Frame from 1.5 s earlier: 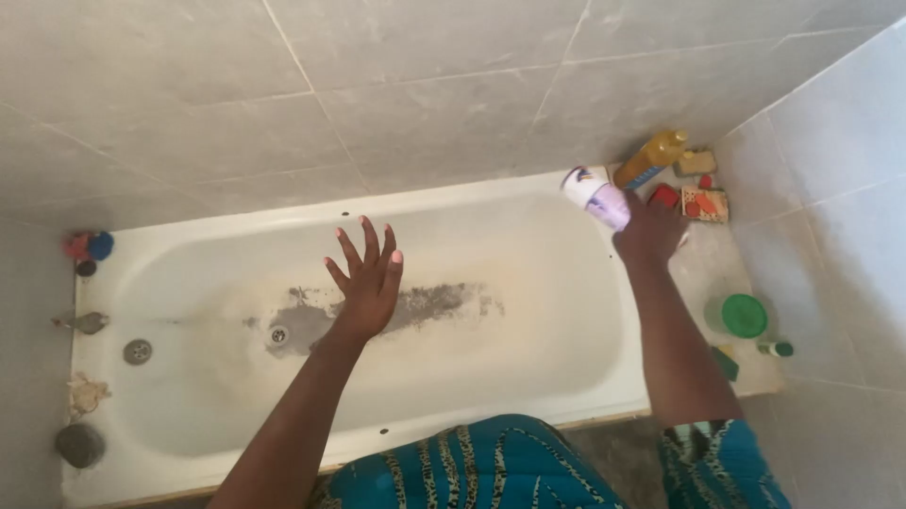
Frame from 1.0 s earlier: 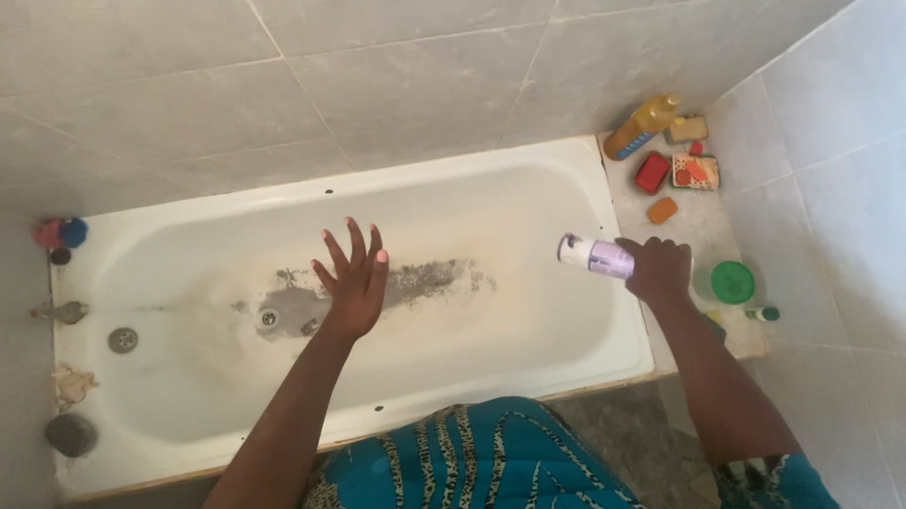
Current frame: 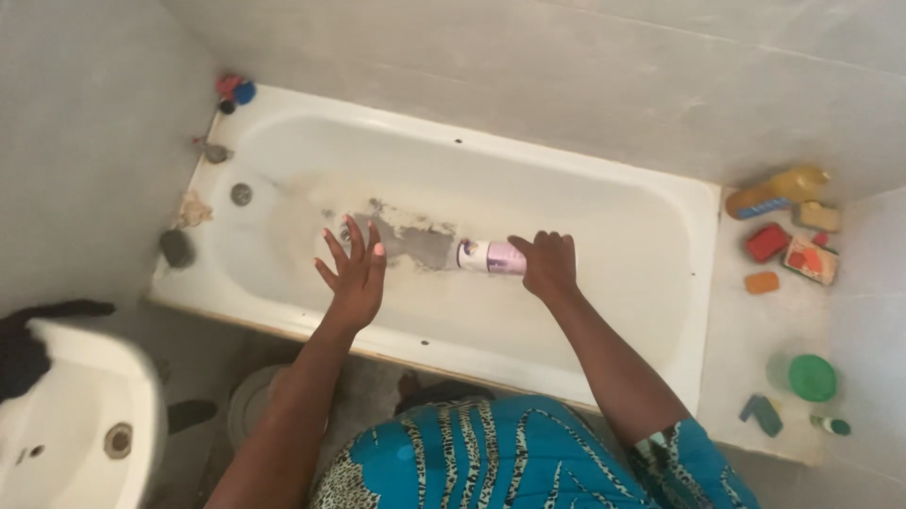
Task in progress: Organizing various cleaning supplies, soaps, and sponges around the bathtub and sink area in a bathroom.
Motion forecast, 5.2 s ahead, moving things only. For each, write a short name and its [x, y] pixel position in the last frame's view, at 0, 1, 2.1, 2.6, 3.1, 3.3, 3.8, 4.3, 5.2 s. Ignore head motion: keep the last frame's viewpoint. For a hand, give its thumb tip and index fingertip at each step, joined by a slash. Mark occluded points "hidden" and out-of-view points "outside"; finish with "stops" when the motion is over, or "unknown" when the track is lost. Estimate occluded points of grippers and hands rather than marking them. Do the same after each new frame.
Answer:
white and purple cleaner canister: [497, 257] [359, 254] [725, 389] [823, 423] [892, 400] [884, 391] [814, 430] stops
orange soap bar: [762, 283] [762, 283] [762, 283] [762, 283] [762, 283] [762, 283] [762, 283] [762, 283] [785, 285]
left hand: [383, 252]/[372, 226] [294, 278]/[290, 249] [581, 322]/[582, 273] [720, 403]/[728, 345] [772, 398]/[779, 345] [782, 396]/[788, 344] [795, 384]/[793, 329] [792, 361]/[782, 314] [792, 335]/[781, 295]
right hand: [534, 266]/[511, 238] [457, 256]/[438, 224] [598, 349]/[652, 321] [688, 392]/[744, 394] [733, 375]/[774, 372] [734, 373]/[776, 371] [777, 425]/[815, 415] [803, 351]/[823, 336] [739, 296]/[744, 277]

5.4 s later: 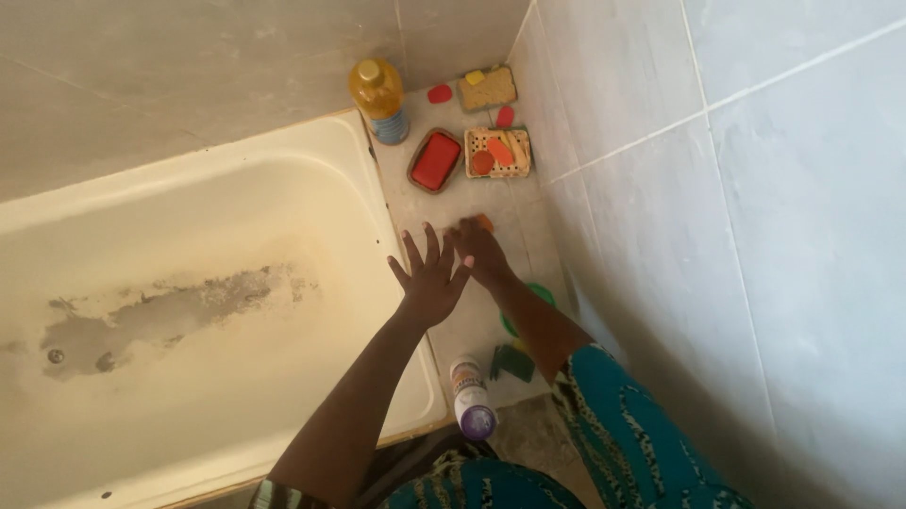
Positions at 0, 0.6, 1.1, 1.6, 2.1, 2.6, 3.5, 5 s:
orange soap bar: [480, 225] [464, 218] [437, 207] stops
beige perforated soap dish: [498, 153] [498, 153] [467, 189] [448, 202] stops
left hand: [469, 267]/[447, 232] [473, 261]/[448, 231] [468, 258]/[446, 230] [464, 253]/[443, 229] [460, 252]/[440, 232] [455, 255]/[435, 236] [456, 242]/[436, 221] [449, 252]/[434, 232]
right hand: [452, 244]/[449, 228] [474, 166]/[479, 140] [474, 173]/[479, 147] [502, 150]/[501, 148] [470, 196]/[477, 172] [472, 244]/[476, 174] [468, 161]/[467, 150] [505, 115]/[497, 89]

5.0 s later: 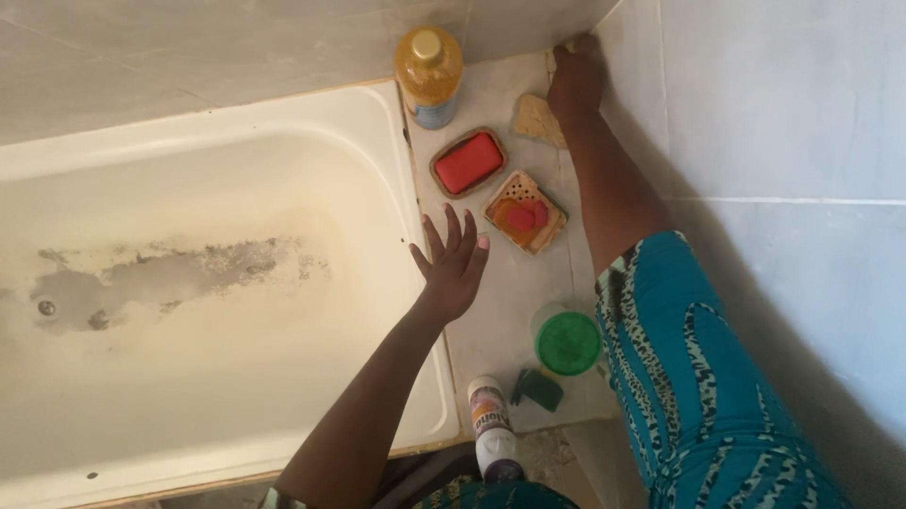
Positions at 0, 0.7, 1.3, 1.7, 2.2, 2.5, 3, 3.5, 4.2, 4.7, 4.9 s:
orange soap bar: [512, 219] [512, 219] [512, 219] [512, 219] [512, 219] [512, 219] [512, 219] [464, 255] [373, 289] [353, 348] [303, 482]
beige perforated soap dish: [525, 213] [525, 213] [525, 213] [525, 213] [525, 213] [525, 213] [506, 230] [470, 250] [379, 290] [360, 346] [313, 477]
brown soap dish with red soap: [469, 163] [469, 163] [469, 163] [469, 163] [469, 163] [469, 163] [469, 163] [469, 163] [436, 182] [444, 199] [459, 210]
small red soap sliver: [537, 213] [537, 213] [537, 213] [537, 213] [537, 213] [537, 213] hidden hidden [448, 251] [442, 275] [434, 297]
small red soap sliver: [521, 218] [521, 218] [521, 218] [521, 218] [521, 218] [521, 218] [521, 218] [492, 232] [427, 258] [419, 286] [409, 313]
small yellow soap piece: hidden [548, 96] [506, 196] [506, 196] [506, 196] [506, 196] [506, 196] [490, 205] [424, 223] [415, 245] [405, 260]
left hand: [485, 243]/[467, 215] [481, 244]/[463, 216] [474, 256]/[458, 229] [473, 252]/[458, 226] [468, 254]/[455, 227] [468, 253]/[455, 228] [470, 255]/[456, 230] [485, 266]/[448, 239] [422, 267]/[413, 250] [414, 293]/[409, 273] [405, 316]/[399, 290]
right hand: [561, 81]/[556, 49] [555, 95]/[556, 88] [527, 214]/[529, 203] [536, 149]/[527, 132] [498, 249]/[492, 238] [489, 268]/[488, 265] [507, 239]/[513, 203] [482, 269]/[508, 198] [468, 190]/[443, 145] [469, 222]/[461, 159] [476, 229]/[483, 161]

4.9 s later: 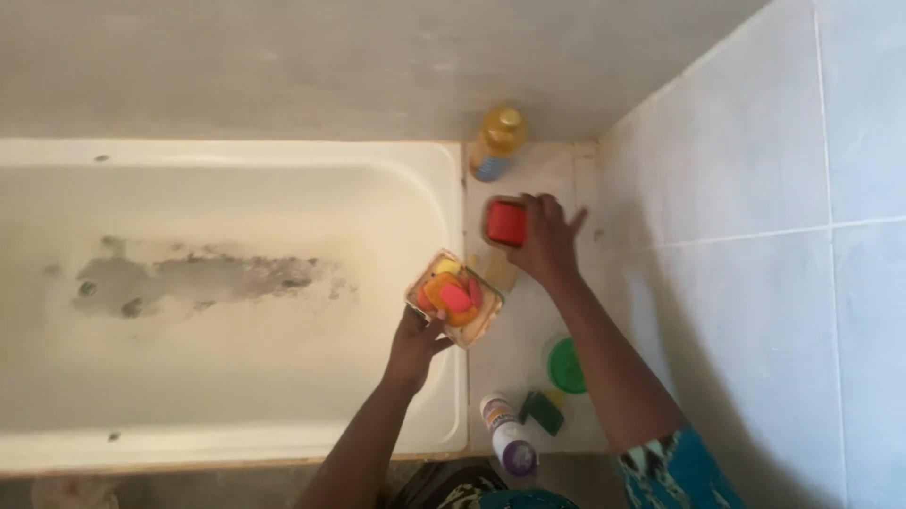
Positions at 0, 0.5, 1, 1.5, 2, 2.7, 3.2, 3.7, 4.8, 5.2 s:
orange soap bar: [450, 298] [366, 411] outside outside outside outside outside outside outside outside
beige perforated soap dish: [454, 298] [365, 421] outside outside outside outside outside outside outside outside
brown soap dish with red soap: [508, 222] [411, 369] outside outside outside outside outside outside outside outside
small red soap sliver: [473, 293] [389, 398] hidden hidden hidden hidden hidden hidden hidden hidden
small red soap sliver: [454, 297] [367, 417] outside outside outside outside outside outside outside hidden
small yellow soap piece: [447, 266] [358, 357] outside outside hidden hidden hidden hidden hidden hidden
left hand: [441, 310]/[436, 292] [361, 424]/[354, 390] outside outside outside outside outside outside outside outside
right hand: [508, 252]/[524, 197] [417, 392]/[422, 315] outside outside outside outside outside outside outside outside

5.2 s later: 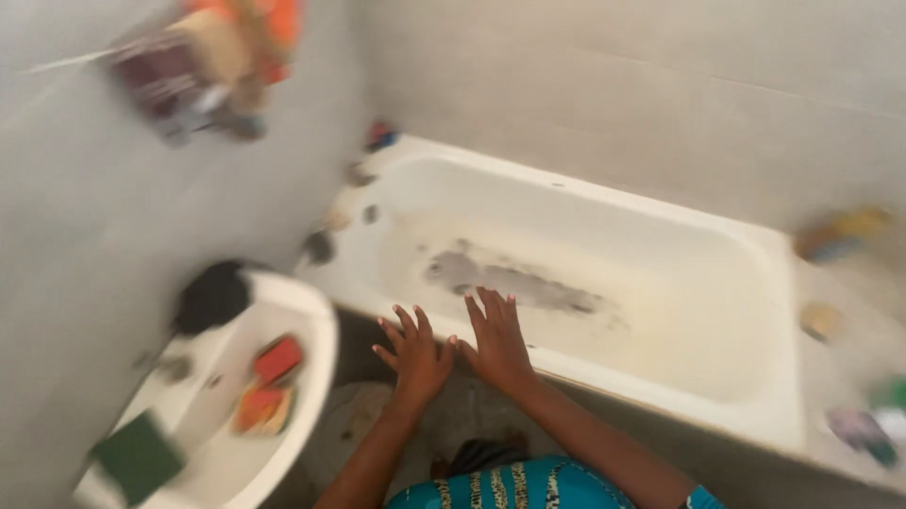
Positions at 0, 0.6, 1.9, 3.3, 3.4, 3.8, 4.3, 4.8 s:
small green scouring sponge: [881, 448] [881, 448] [881, 448] [853, 426] [851, 430] [888, 437] [882, 437] outside
left hand: [456, 339]/[416, 309] [731, 406]/[719, 350] outside [860, 414]/[813, 392] [848, 417]/[810, 393] [867, 404]/[822, 387] [882, 403]/[834, 388] [868, 395]/[826, 380]
right hand: [454, 338]/[470, 294] [746, 409]/[785, 383] outside [848, 440]/[870, 423] [850, 441]/[869, 428] [878, 443]/[902, 437] [870, 434]/[888, 431] outside

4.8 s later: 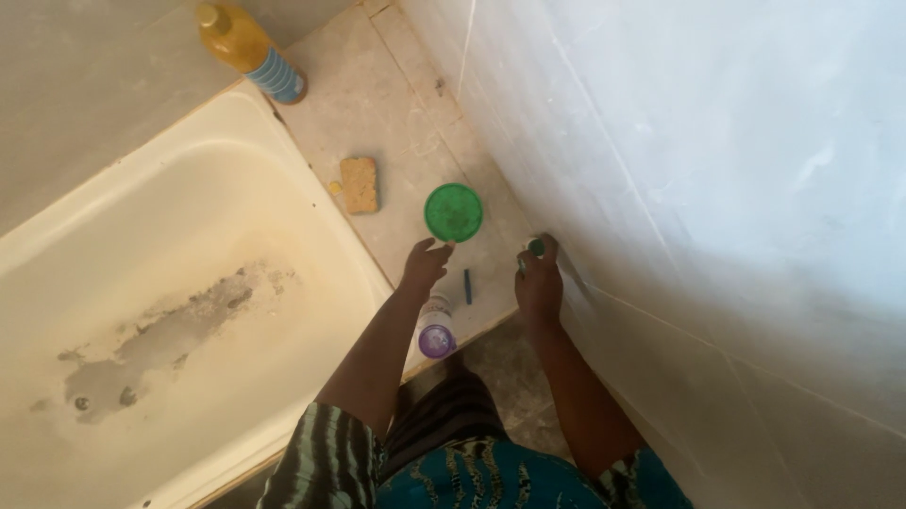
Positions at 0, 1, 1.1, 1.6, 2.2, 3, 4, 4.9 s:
small green scouring sponge: [521, 263] [499, 246] [489, 252] [370, 421] outside outside outside outside
small white bottle with green cap: [534, 246] [503, 226] [491, 228] [346, 375] outside outside hidden outside
round container with green lid: [453, 212] [440, 194] [424, 207] [282, 433] outside outside outside outside
left hand: [453, 244]/[437, 241] [431, 222]/[428, 223] [411, 240]/[406, 237] [291, 453]/[282, 445] outside outside outside outside
right hand: [521, 271]/[520, 258] [498, 250]/[496, 239] [486, 257]/[484, 245] [353, 429]/[343, 420] outside outside outside outside

